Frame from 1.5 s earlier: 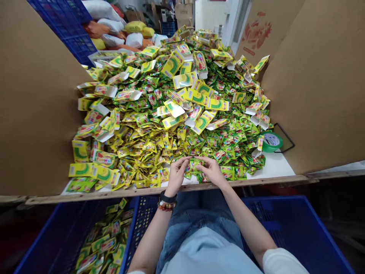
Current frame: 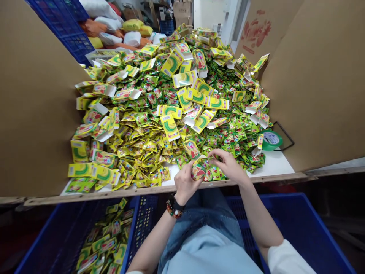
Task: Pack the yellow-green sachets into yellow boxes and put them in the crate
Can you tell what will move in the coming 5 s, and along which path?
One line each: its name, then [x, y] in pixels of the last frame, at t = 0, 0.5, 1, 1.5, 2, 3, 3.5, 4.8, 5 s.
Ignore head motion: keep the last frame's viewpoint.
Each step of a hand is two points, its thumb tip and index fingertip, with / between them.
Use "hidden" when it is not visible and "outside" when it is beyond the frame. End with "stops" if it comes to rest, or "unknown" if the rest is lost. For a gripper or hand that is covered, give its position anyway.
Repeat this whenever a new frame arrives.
yellow box: [198, 170] [198, 177] [195, 176] [200, 177] [197, 177] [75, 242] hidden hidden hidden
yellow box: [192, 149] [192, 149] [192, 149] [192, 149] [192, 149] [192, 149] [192, 149] [194, 171] [193, 174]
bunch of yellow-green sachets: [205, 160] [199, 167] hidden hidden hidden hidden hidden hidden hidden
bunch of yellow-green sachets: hidden hidden hidden hidden hidden [210, 152] [213, 158] [203, 163] [201, 164]
left hand: [200, 174]/[195, 161] [201, 179]/[195, 168] [202, 178]/[193, 166] [205, 182]/[195, 168] [203, 180]/[194, 167] [122, 194]/[111, 193] [165, 167]/[167, 165] [191, 177]/[195, 162] [191, 180]/[195, 164]
right hand: [210, 160]/[206, 159] [204, 167]/[196, 161] [199, 172]/[190, 168] [196, 174]/[194, 166] [194, 178]/[191, 169] [209, 160]/[206, 153] [208, 160]/[207, 158] [206, 166]/[203, 163] [207, 167]/[203, 165]

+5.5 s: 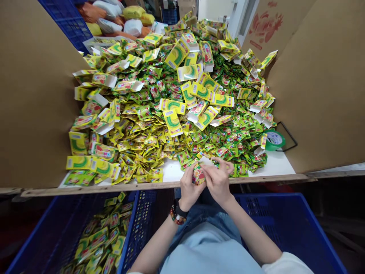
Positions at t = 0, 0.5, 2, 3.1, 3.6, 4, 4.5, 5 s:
yellow box: [173, 123] [173, 123] [173, 123] [178, 119] [202, 167] [202, 171] stops
bunch of yellow-green sachets: hidden hidden [204, 151] [220, 160] [213, 152] [208, 161] [200, 160] hidden
left hand: [202, 178]/[197, 165] [204, 179]/[196, 166] [181, 160]/[182, 156] [183, 124]/[189, 119] [206, 171]/[201, 158] [207, 175]/[201, 160] [206, 175]/[198, 161] [205, 176]/[195, 167]
right hand: [203, 170]/[197, 168] [199, 174]/[193, 165] [199, 153]/[200, 153] [217, 163]/[218, 160] [213, 154]/[212, 151] [208, 162]/[204, 164] [201, 163]/[195, 157] [203, 169]/[201, 155]

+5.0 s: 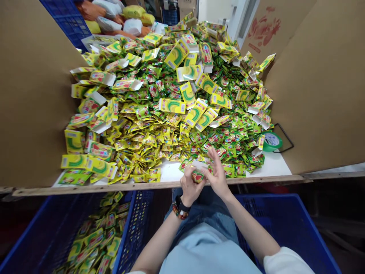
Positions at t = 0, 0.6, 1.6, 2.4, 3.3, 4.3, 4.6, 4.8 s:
yellow box: [206, 119] [206, 119] [206, 119] [206, 119] [204, 134] [198, 173] stops
bunch of yellow-green sachets: hidden hidden [195, 152] [198, 158] [232, 153] [211, 163] [209, 166] [208, 165]
left hand: [203, 176]/[193, 167] [201, 175]/[193, 162] [187, 162]/[188, 161] [193, 161]/[190, 160] [208, 144]/[202, 140] [197, 180]/[200, 164] [200, 183]/[202, 166] [203, 179]/[200, 164]
right hand: [201, 169]/[200, 155] [195, 169]/[190, 164] [198, 151]/[196, 151] [203, 158]/[205, 156] [226, 151]/[228, 150] [209, 163]/[211, 164] [208, 165]/[205, 165] [204, 166]/[203, 163]

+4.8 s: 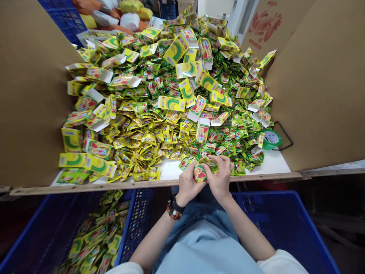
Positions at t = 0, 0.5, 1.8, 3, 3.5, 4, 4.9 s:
yellow box: [200, 174] [198, 172] [76, 240] hidden hidden hidden hidden
yellow box: [202, 131] [202, 131] [202, 131] [202, 131] [202, 131] [203, 128] [204, 173]
bunch of yellow-green sachets: hidden hidden hidden [207, 158] [200, 157] [235, 155] [204, 159]
right hand: [205, 164]/[204, 161] [200, 172]/[198, 158] [204, 155]/[201, 149] [204, 162]/[204, 157] [200, 160]/[199, 154] [231, 153]/[232, 151] [208, 162]/[201, 160]

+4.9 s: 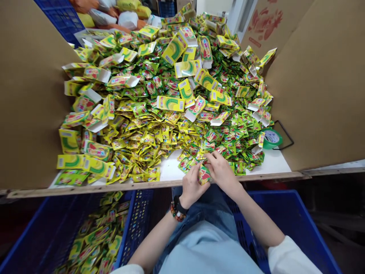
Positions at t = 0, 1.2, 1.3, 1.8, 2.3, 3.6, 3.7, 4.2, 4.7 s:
yellow box: [170, 103] [170, 103] [170, 103] [170, 103] [170, 103] [170, 103] [170, 103] [170, 103] [195, 157]
bunch of yellow-green sachets: hidden hidden hidden hidden [200, 154] [193, 156] [192, 155] [213, 158] [220, 156]
right hand: [208, 162]/[201, 160] [208, 166]/[206, 152] [203, 167]/[201, 154] [198, 172]/[192, 164] [201, 160]/[195, 153] [196, 159]/[193, 155] [197, 157]/[194, 153] [214, 158]/[215, 156] [222, 156]/[222, 155]

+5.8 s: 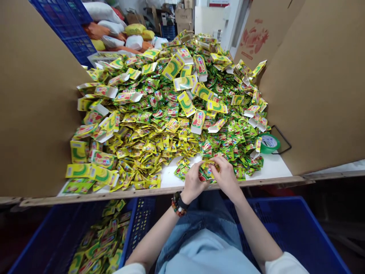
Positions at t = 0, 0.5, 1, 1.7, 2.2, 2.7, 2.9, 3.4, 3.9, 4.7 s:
yellow box: [205, 173] [198, 174] [198, 176] [200, 179] [189, 185] hidden hidden hidden hidden hidden
yellow box: [198, 121] [198, 121] [198, 121] [198, 121] [198, 121] [198, 121] [198, 121] [198, 121] [206, 127] [198, 176]
yellow box: [186, 104] [186, 104] [186, 104] [186, 104] [186, 104] [186, 104] [186, 104] [186, 104] [188, 107] [195, 126]
bunch of yellow-green sachets: [209, 164] [199, 169] hidden hidden hidden hidden hidden hidden hidden hidden
bunch of yellow-green sachets: hidden hidden hidden hidden hidden [185, 163] [192, 161] [200, 158] [229, 163] [205, 168]
left hand: [208, 178]/[205, 163] [202, 176]/[197, 163] [202, 177]/[198, 165] [204, 180]/[199, 166] [188, 184]/[181, 173] [176, 176]/[175, 175] [181, 173]/[180, 174] [193, 157]/[196, 158] [198, 132]/[205, 127] [203, 181]/[199, 169]
right hand: [211, 164]/[207, 163] [201, 168]/[198, 165] [203, 172]/[198, 171] [199, 176]/[195, 169] [191, 184]/[183, 176] [184, 164]/[184, 158] [193, 162]/[191, 160] [202, 162]/[203, 159] [229, 159]/[230, 160] [204, 165]/[200, 166]

